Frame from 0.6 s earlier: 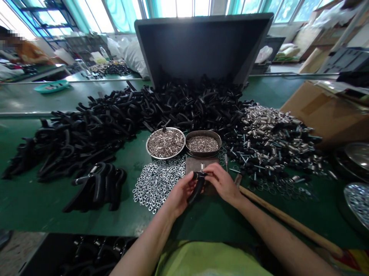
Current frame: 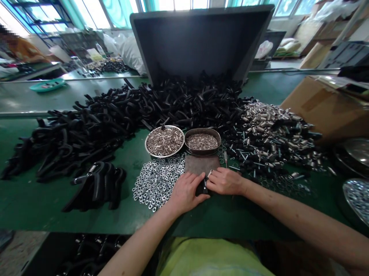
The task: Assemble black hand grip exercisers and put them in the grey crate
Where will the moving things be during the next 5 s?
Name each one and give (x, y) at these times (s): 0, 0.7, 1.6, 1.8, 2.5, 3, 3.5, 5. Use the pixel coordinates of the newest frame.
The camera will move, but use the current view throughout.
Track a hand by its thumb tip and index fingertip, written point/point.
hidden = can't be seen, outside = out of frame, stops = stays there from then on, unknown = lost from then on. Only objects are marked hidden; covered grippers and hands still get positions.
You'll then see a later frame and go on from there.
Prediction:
wooden-handled hammer: (283, 215) (258, 197) (277, 213) (293, 221) stops
black gripper handle with spring: (202, 186) (203, 184) (200, 176) (219, 180) (222, 190) (218, 188) (221, 198) (205, 190)
black hooked gripper handle: hidden hidden hidden hidden (88, 152) (182, 166) (193, 177) (193, 192)
left hand: (210, 197)/(206, 175) (208, 196)/(202, 179) (211, 185)/(198, 172) (220, 192)/(212, 177) (98, 147)/(98, 145) (186, 183)/(180, 167) (216, 189)/(206, 178) (213, 206)/(197, 174)
right hand: (210, 183)/(211, 183) (243, 188)/(232, 175) (258, 204)/(253, 191) (222, 184)/(219, 172) (216, 175)/(213, 174) (217, 174)/(213, 172) (227, 183)/(220, 178) (201, 186)/(202, 190)

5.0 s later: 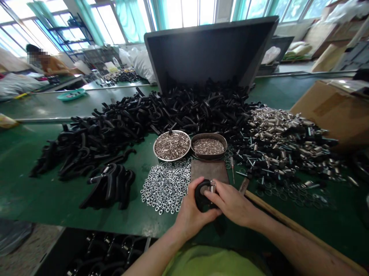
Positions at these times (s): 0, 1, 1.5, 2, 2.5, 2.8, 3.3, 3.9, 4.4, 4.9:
wooden-handled hammer: (289, 222) (289, 222) (289, 222) (289, 222) (289, 222) (289, 222) (261, 199) (255, 216) (267, 221) (286, 221)
black gripper handle with spring: (211, 195) (211, 191) (211, 191) (211, 191) (212, 194) (212, 191) (211, 193) (210, 195) (210, 195) (202, 185)
black hooked gripper handle: (199, 196) (196, 191) (196, 191) (196, 191) (197, 194) (197, 186) (198, 183) (197, 186) (196, 185) (215, 192)
left hand: (218, 211)/(203, 178) (173, 150)/(174, 151) (173, 148)/(174, 149) (188, 167)/(188, 166) (201, 177)/(201, 180) (203, 179)/(203, 180) (200, 189)/(206, 179) (198, 191)/(197, 187) (197, 190)/(197, 183) (217, 200)/(215, 187)
right hand: (206, 191)/(208, 195) (181, 149)/(181, 150) (179, 146)/(179, 147) (205, 164)/(201, 166) (198, 171)/(196, 167) (234, 184)/(232, 178) (251, 186)/(242, 178) (249, 196)/(240, 192) (247, 206)/(239, 192) (226, 157)/(223, 158)

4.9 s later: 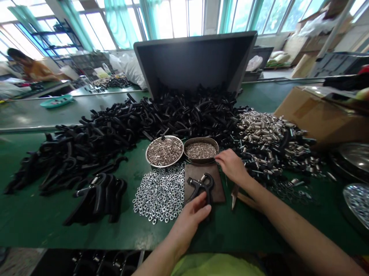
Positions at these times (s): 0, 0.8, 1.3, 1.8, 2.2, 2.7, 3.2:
wooden-handled hammer: (277, 222) (277, 222) (277, 222) (277, 222) (277, 222) (277, 222) (263, 201)
black gripper handle with spring: (195, 189) (195, 193) (195, 193) (195, 193) (196, 190) (196, 191) (194, 197)
right hand: (217, 160)/(215, 161) (205, 148)/(205, 149) (212, 168)/(210, 168) (206, 174)/(206, 175) (205, 174)/(206, 175) (224, 183)/(221, 178) (255, 193)/(248, 185)

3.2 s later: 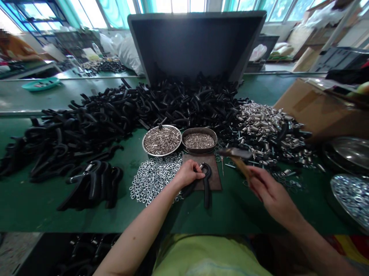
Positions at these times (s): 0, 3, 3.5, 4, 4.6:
black gripper handle with spring: (191, 185) (72, 178) (77, 219) (64, 234) outside
black hooked gripper handle: (207, 186) (77, 174) (83, 211) (66, 225) outside
stack of black hand grippers: (94, 185) (73, 186) (76, 204) (64, 219) outside
left hand: (204, 176)/(200, 176) (53, 189)/(81, 185) (92, 222)/(99, 207) (79, 239)/(80, 214) outside
right hand: (252, 181)/(245, 173) (66, 185)/(83, 164) (64, 229)/(83, 176) (54, 243)/(64, 193) outside/(60, 270)

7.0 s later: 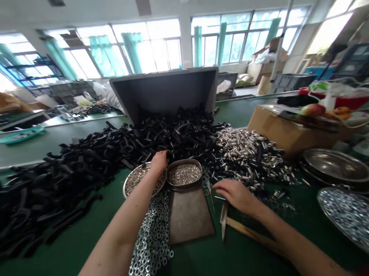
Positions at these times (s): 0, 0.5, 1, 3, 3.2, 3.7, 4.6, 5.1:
black curved gripper handle: (167, 156) (144, 168) (149, 216) (191, 255) (184, 258) (190, 253) (180, 247) (181, 245)
metal spring with adjusting screw: hidden hidden (236, 179) (193, 233) (189, 234) (192, 221) (179, 217) (176, 221)
left hand: (166, 159)/(168, 152) (149, 166)/(149, 164) (145, 222)/(151, 214) (206, 259)/(200, 254) (196, 251)/(193, 251) (185, 221)/(198, 239) (173, 216)/(186, 230) (178, 219)/(183, 231)
right hand: (218, 189)/(213, 190) (241, 183)/(239, 180) (240, 184)/(235, 178) (196, 219)/(193, 216) (207, 196)/(207, 197) (191, 228)/(191, 231) (216, 182)/(210, 180) (187, 234)/(181, 230)

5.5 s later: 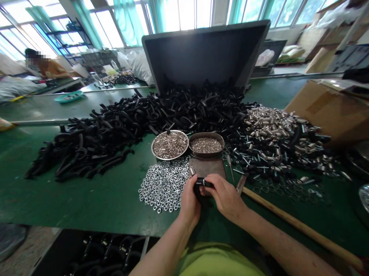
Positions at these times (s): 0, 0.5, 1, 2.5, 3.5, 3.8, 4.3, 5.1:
black curved gripper handle: (199, 188) (200, 185) (199, 184) (203, 181) (201, 184) (205, 181) (205, 183) (200, 182)
metal spring with adjusting screw: (193, 172) (193, 172) (191, 171) (207, 171) (207, 171) (207, 171) (208, 171) (203, 166)
left hand: (196, 175)/(197, 181) (199, 177)/(201, 181) (196, 175)/(197, 179) (209, 190)/(201, 174) (206, 185)/(200, 177) (209, 190)/(205, 171) (209, 191)/(206, 172) (193, 167)/(202, 172)
right hand: (208, 185)/(203, 181) (209, 177)/(209, 193) (205, 185)/(202, 177) (179, 135)/(177, 137) (199, 178)/(195, 177) (209, 152)/(207, 153) (208, 143)/(208, 145) (208, 172)/(208, 172)

